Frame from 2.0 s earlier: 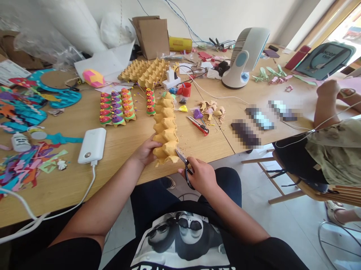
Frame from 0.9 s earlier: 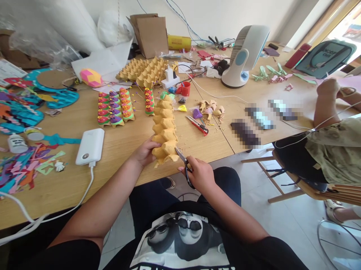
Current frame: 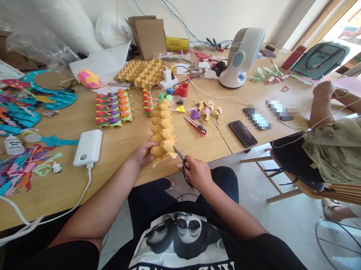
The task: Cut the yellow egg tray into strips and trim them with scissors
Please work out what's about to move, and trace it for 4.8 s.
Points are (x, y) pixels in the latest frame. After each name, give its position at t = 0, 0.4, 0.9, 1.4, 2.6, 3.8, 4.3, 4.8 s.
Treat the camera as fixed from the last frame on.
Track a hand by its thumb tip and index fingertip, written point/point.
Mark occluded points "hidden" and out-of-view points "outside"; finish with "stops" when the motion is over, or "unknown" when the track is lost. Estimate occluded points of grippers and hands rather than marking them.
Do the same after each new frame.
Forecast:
black-handled scissors: (184, 162) (186, 165) (187, 167) (186, 167) (190, 165) (188, 172) (188, 167) (187, 165)
right hand: (178, 164)/(184, 166) (178, 169)/(184, 166) (179, 174)/(184, 168) (177, 174)/(182, 165) (183, 169)/(187, 163) (178, 174)/(180, 178) (177, 174)/(184, 169) (178, 171)/(184, 165)

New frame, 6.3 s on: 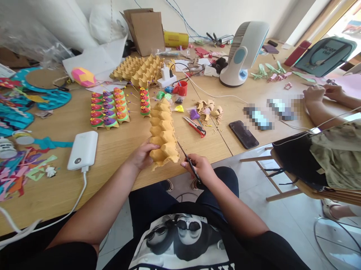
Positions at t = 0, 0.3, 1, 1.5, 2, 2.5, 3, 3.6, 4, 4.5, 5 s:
yellow two-row egg tray strip: (163, 132) (161, 131) (157, 129) (157, 129) (159, 130) (160, 130) (159, 129) (158, 130) (156, 128) (158, 128) (156, 127)
black-handled scissors: (189, 161) (189, 162) (184, 168) stops
left hand: (160, 146)/(163, 133) (158, 145)/(163, 132) (156, 145)/(157, 127) (156, 146)/(157, 126) (157, 146)/(160, 128) (157, 146)/(160, 128) (158, 146)/(160, 128) (157, 146)/(160, 129) (155, 145)/(157, 128) (157, 146)/(158, 131) (156, 146)/(155, 125)
right hand: (176, 163)/(187, 168) (177, 164)/(188, 168) (177, 174)/(181, 168) (176, 174)/(180, 168) (176, 172)/(181, 169) (175, 172)/(181, 169) (175, 171)/(181, 169) (175, 167)/(183, 170) (176, 168)/(185, 170) (176, 172)/(180, 168) (176, 171)/(179, 167)

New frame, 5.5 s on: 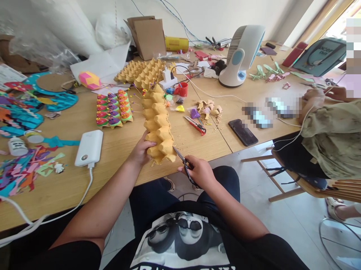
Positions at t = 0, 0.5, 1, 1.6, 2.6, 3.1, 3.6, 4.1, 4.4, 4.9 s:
yellow two-row egg tray strip: (158, 124) (160, 127) (161, 127) (160, 122) (157, 117) stops
black-handled scissors: (185, 163) (188, 159) (192, 162) (194, 166) (189, 163) (191, 159) (192, 159) (197, 159) (194, 160) (192, 160)
left hand: (158, 143)/(158, 124) (159, 144)/(158, 129) (159, 144)/(160, 129) (162, 145)/(158, 127) (166, 146)/(157, 129) (169, 147)/(159, 127) (168, 147)/(158, 126) stops
right hand: (177, 168)/(181, 165) (178, 163)/(186, 166) (182, 168)/(186, 163) (183, 171)/(187, 167) (183, 166)/(187, 161) (185, 162)/(191, 158) (186, 162)/(191, 158) (187, 164)/(192, 158) (184, 164)/(189, 160) (182, 162)/(188, 160)

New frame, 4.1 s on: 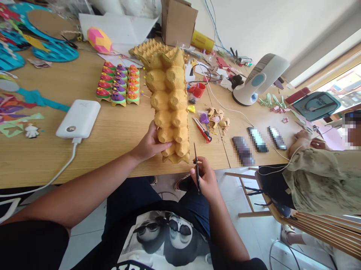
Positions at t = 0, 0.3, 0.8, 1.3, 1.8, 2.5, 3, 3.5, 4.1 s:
yellow two-row egg tray strip: (170, 106) (171, 108) (171, 109) (171, 109) (170, 111) (172, 118) (174, 112) (173, 111) (171, 110)
black-handled scissors: (197, 166) (194, 166) (192, 165) (190, 163) (190, 164) (191, 165) (193, 168) (190, 166) (187, 164)
right hand: (187, 169)/(192, 163) (184, 167)/(188, 163) (183, 165)/(187, 163) (181, 165)/(185, 164) (181, 166)/(185, 164) (181, 167)/(184, 163) (184, 170)/(186, 167) (181, 167)/(183, 169) (180, 164)/(186, 170)

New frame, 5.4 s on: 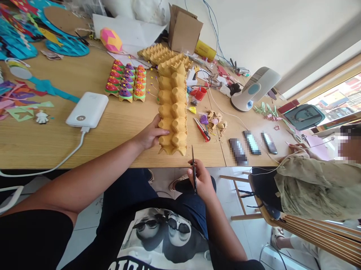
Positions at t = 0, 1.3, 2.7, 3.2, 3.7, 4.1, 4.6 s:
black-handled scissors: (193, 167) (190, 169) (194, 162) (190, 156) (189, 156) (190, 154) (187, 158)
right hand: (185, 169)/(187, 164) (181, 170)/(183, 172) (183, 166)/(185, 162) (181, 158)/(183, 158) (178, 157)/(182, 158) (180, 154)/(182, 156) (177, 162)/(181, 158)

